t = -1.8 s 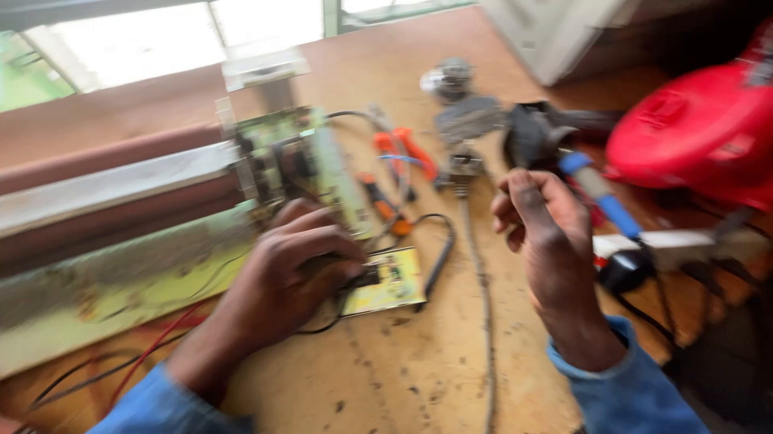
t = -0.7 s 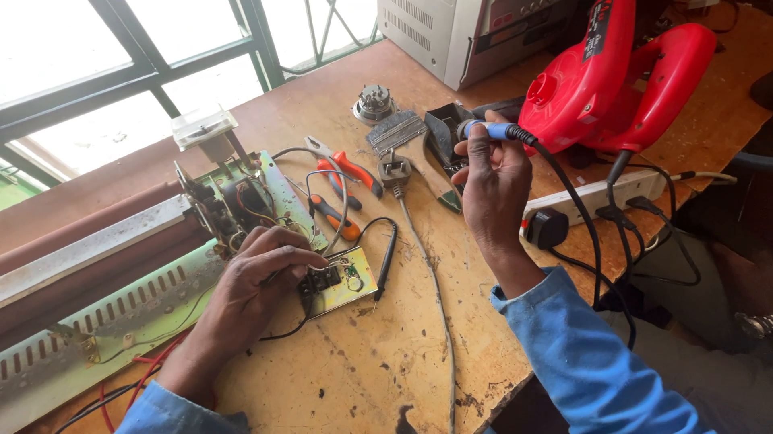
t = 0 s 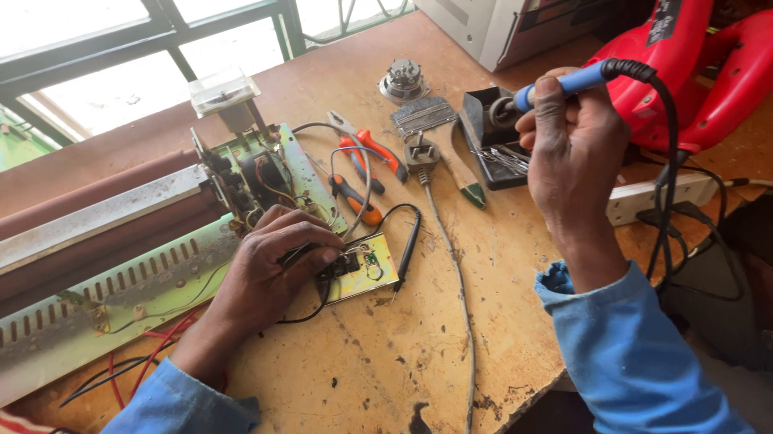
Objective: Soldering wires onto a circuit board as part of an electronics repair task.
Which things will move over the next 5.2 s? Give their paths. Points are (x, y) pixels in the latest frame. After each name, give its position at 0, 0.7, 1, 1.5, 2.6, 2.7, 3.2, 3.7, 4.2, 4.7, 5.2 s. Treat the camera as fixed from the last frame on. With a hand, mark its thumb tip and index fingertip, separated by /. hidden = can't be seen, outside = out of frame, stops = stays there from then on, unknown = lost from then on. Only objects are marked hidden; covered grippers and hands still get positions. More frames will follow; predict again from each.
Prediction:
blue soldering iron: (546, 92) (565, 104) (576, 102) (582, 129) (538, 110) (534, 108) (599, 80) (510, 191) (496, 199) (486, 187) (480, 165)
small circuit board on metal plate: (358, 268) (354, 268) (350, 269) (348, 270) (349, 271) (349, 270) (343, 273) (337, 270) (342, 269) stops
black soldering iron stand: (495, 139) (509, 139) (511, 131) (487, 131) (444, 136) (445, 132) (398, 134) stops
left hand: (335, 253)/(342, 247) (339, 253)/(335, 253) (332, 249)/(332, 254) (333, 251)/(330, 255) (338, 254)/(333, 256) (337, 254)/(332, 258) (324, 253)/(333, 255) (321, 262)/(322, 263) (332, 254)/(323, 261) stops
right hand: (548, 77)/(539, 89) (539, 96)/(544, 105) (543, 102)/(550, 95) (529, 114)/(563, 129) (496, 118)/(511, 107) (491, 114)/(505, 104) (608, 99)/(590, 85) (421, 187)/(433, 187) (408, 191)/(422, 192) (402, 182)/(416, 184) (406, 156)/(415, 160)

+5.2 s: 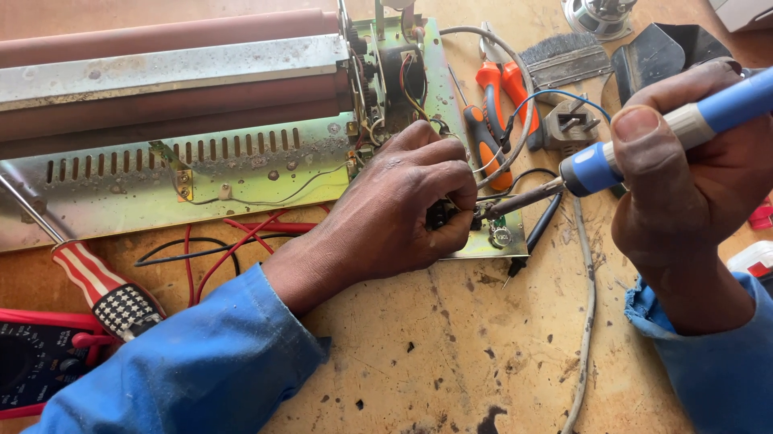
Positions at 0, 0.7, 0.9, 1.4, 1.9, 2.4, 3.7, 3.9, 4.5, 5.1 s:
blue soldering iron: (634, 151) (628, 128) (631, 123) (619, 117) (614, 114) (634, 110) (639, 133) (644, 132) (633, 143) (635, 152)
right hand: (631, 110)/(629, 121) (628, 80)/(629, 106) (631, 76)/(634, 109) (609, 77)/(621, 110) (603, 76)/(602, 115) (628, 63)/(634, 98) (648, 81)/(650, 94) (656, 78)/(654, 88) (640, 90)/(641, 106) (652, 90)/(637, 116)

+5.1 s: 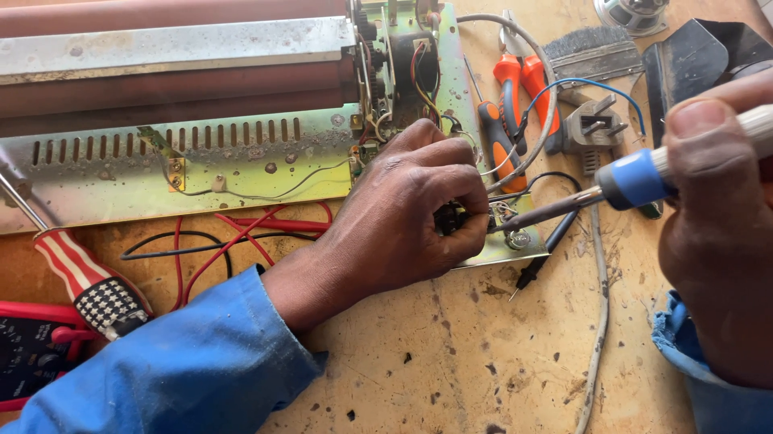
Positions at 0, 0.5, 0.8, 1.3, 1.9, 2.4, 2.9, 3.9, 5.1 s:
blue soldering iron: (674, 164) (678, 166) (668, 161) (666, 137) (665, 136) (665, 135) (685, 136) (665, 129) (662, 128)
left hand: (470, 208)/(469, 226) (471, 210)/(467, 224) (471, 210)/(470, 225) (474, 206)/(467, 224) (480, 212)/(472, 223) (488, 206)/(471, 218) (485, 209)/(472, 218) (487, 205)/(470, 217) (482, 201)/(471, 213)
right hand: (703, 96)/(679, 124) (717, 104)/(694, 129) (700, 97)/(685, 120) (672, 86)/(681, 109) (675, 83)/(682, 107) (675, 84)/(685, 106) (718, 76)/(704, 97) (672, 77)/(689, 104) (682, 68)/(686, 114)

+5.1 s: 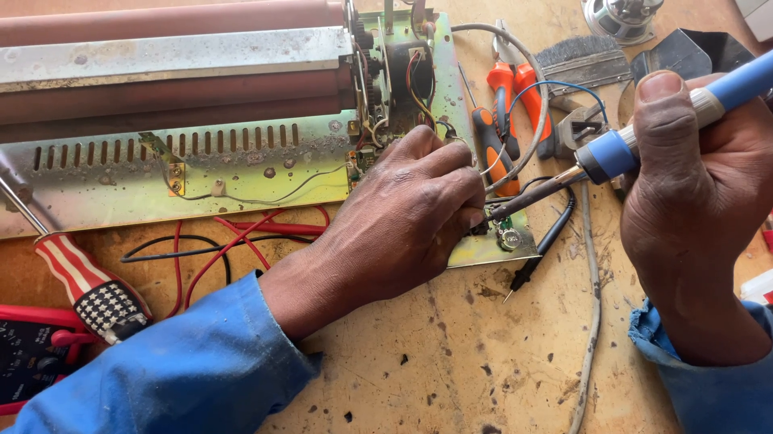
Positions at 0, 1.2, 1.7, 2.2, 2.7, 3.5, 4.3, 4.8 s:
blue soldering iron: (647, 134) (648, 131) (649, 131) (647, 133) (683, 127) (707, 118) (714, 117) (709, 119)
left hand: (475, 205)/(465, 217) (476, 205)/(462, 216) (480, 204)/(463, 214) (478, 205)/(464, 217) (480, 202)/(464, 218) (488, 198)/(472, 215) (485, 202)/(473, 213) (483, 204)/(471, 215)
right hand: (665, 77)/(669, 121) (657, 74)/(659, 138) (661, 76)/(659, 127) (659, 75)/(651, 116) (701, 72)/(719, 100) (717, 58)/(712, 104) (729, 63)/(707, 98) (724, 65)/(703, 102)

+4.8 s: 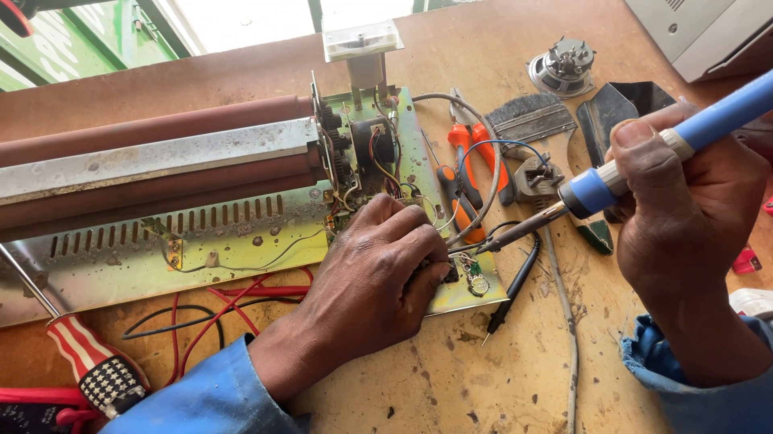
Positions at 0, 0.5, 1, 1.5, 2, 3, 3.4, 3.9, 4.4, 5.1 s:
blue soldering iron: (628, 170) (625, 171) (625, 172) (624, 175) (641, 162) (658, 159) (645, 166) (627, 173) (622, 173) (631, 169)
small circuit board on metal plate: (460, 281) (460, 282) (462, 282) (464, 292) (468, 290) (455, 328) (421, 346) (426, 339) (431, 327) (430, 324)
left hand: (443, 260)/(434, 270) (443, 260)/(434, 270) (445, 258)/(435, 270) (447, 254)/(438, 249) (491, 333)/(440, 303) (483, 359)/(437, 281) (415, 390)/(425, 301) (425, 384)/(436, 303) (425, 297)/(420, 284) (413, 286)/(421, 291)
right hand: (628, 127)/(621, 155) (626, 128)/(618, 155) (627, 131)/(618, 156) (625, 135)/(616, 155) (642, 124)/(635, 152) (669, 115)/(649, 156) (652, 128)/(633, 166) (631, 133)/(618, 170) (630, 134)/(617, 165) (637, 129)/(621, 166)

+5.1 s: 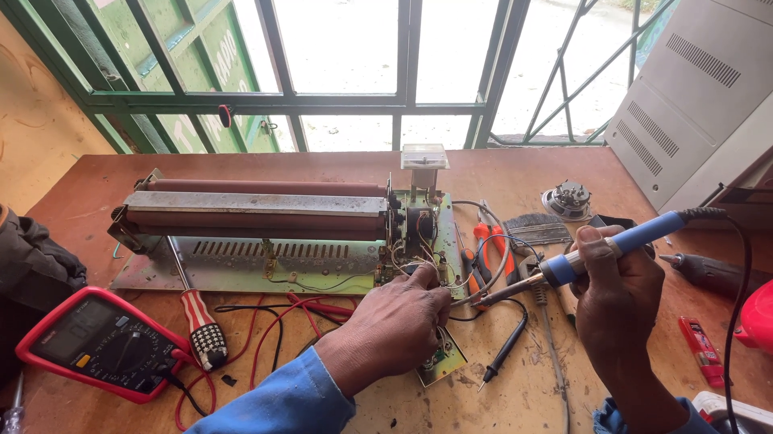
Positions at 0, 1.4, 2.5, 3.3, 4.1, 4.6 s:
blue soldering iron: (586, 258) (589, 255) (615, 254) (488, 267) stops
small circuit board on metal plate: (437, 353) (452, 344) (454, 345) (435, 346) (433, 347) (431, 340)
left hand: (430, 320)/(435, 327) (426, 312)/(446, 318) (449, 319)/(443, 299) (458, 372)/(417, 315) (451, 371)/(430, 312) (461, 372)/(424, 314)
right hand: (588, 232)/(580, 256) (590, 229)/(586, 249) (627, 221)/(614, 255) (449, 339)/(471, 294) (443, 320)/(461, 278) (462, 309)/(465, 279)

